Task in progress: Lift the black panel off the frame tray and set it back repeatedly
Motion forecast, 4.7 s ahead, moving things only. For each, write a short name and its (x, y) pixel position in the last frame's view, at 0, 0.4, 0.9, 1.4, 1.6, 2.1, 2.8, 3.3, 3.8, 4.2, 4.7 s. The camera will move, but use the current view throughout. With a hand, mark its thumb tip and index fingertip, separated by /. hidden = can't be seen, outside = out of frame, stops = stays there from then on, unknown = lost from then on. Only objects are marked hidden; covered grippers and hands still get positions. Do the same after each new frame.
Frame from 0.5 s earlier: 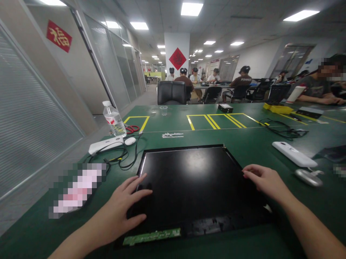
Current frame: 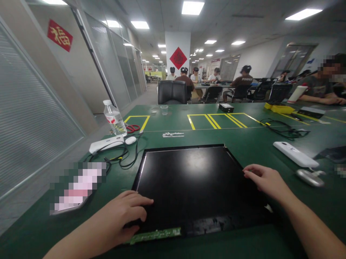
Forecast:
left hand: (130, 226)/(144, 228) (131, 227)/(147, 226) (131, 226)/(150, 225) (132, 226)/(150, 225) (132, 225)/(149, 226) (134, 224)/(148, 231) (133, 223)/(149, 229) (134, 223)/(150, 230) (134, 223)/(150, 229) (138, 190)/(136, 190) (139, 188)/(134, 195)

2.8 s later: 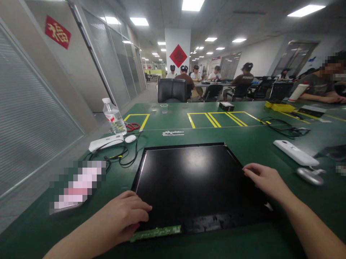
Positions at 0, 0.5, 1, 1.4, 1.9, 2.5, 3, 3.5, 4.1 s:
left hand: (133, 222)/(149, 227) (134, 221)/(150, 228) (134, 222)/(150, 227) (138, 189)/(136, 188) (138, 186)/(133, 194) (136, 176)/(125, 185) (138, 179)/(132, 175) (145, 179)/(141, 168) (139, 178)/(144, 170)

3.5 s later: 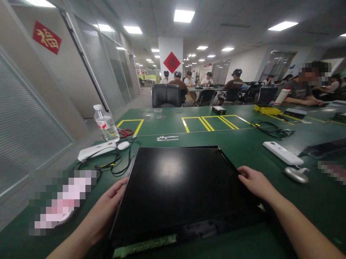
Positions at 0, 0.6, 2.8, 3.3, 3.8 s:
black flat panel: (181, 183) (183, 183) hidden hidden (258, 152)
left hand: (136, 188)/(133, 177) (131, 188)/(136, 179) (140, 208)/(147, 190) stops

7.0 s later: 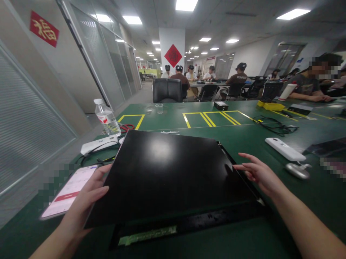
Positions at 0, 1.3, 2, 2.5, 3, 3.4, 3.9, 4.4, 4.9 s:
black flat panel: (170, 170) (176, 174) (182, 176) (182, 177) (182, 176) (182, 177) (182, 176) (184, 179) (186, 179)
left hand: (114, 183)/(115, 168) (126, 190)/(126, 174) (135, 191)/(132, 176) (136, 193)/(134, 176) (136, 194)/(134, 177) (135, 181)/(135, 168) (135, 181)/(134, 168) (136, 185)/(136, 174) (135, 188)/(137, 178)
right hand: (241, 164)/(238, 154) (242, 163)/(240, 160) (241, 165)/(238, 166) (239, 167)/(238, 169) stops

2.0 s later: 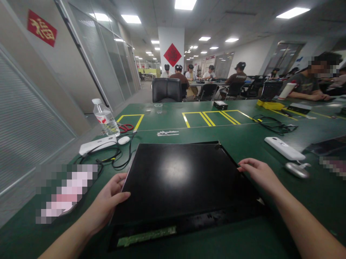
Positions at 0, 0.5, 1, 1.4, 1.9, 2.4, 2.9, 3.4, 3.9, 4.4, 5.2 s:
left hand: (134, 192)/(131, 177) (135, 193)/(134, 177) (135, 195)/(133, 178) (135, 182)/(134, 168) (134, 182)/(133, 168) (135, 185)/(136, 174) (135, 188)/(136, 178) (137, 196)/(138, 179) (124, 229)/(139, 217) (122, 229)/(125, 233) (123, 228)/(117, 242)

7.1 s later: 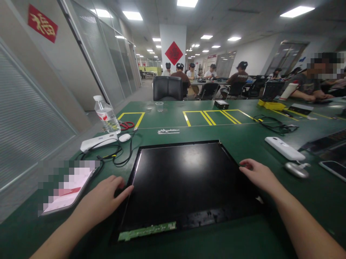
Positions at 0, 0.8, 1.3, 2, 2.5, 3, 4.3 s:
black flat panel: (186, 176) (185, 177) (184, 175) (182, 173) (183, 174) (182, 173) (201, 168)
left hand: (133, 187)/(124, 194) (130, 180)/(119, 189) (132, 177)/(120, 185) (134, 179)/(126, 169) (133, 181)/(138, 177) (131, 185)/(137, 170) (115, 172)/(137, 171)

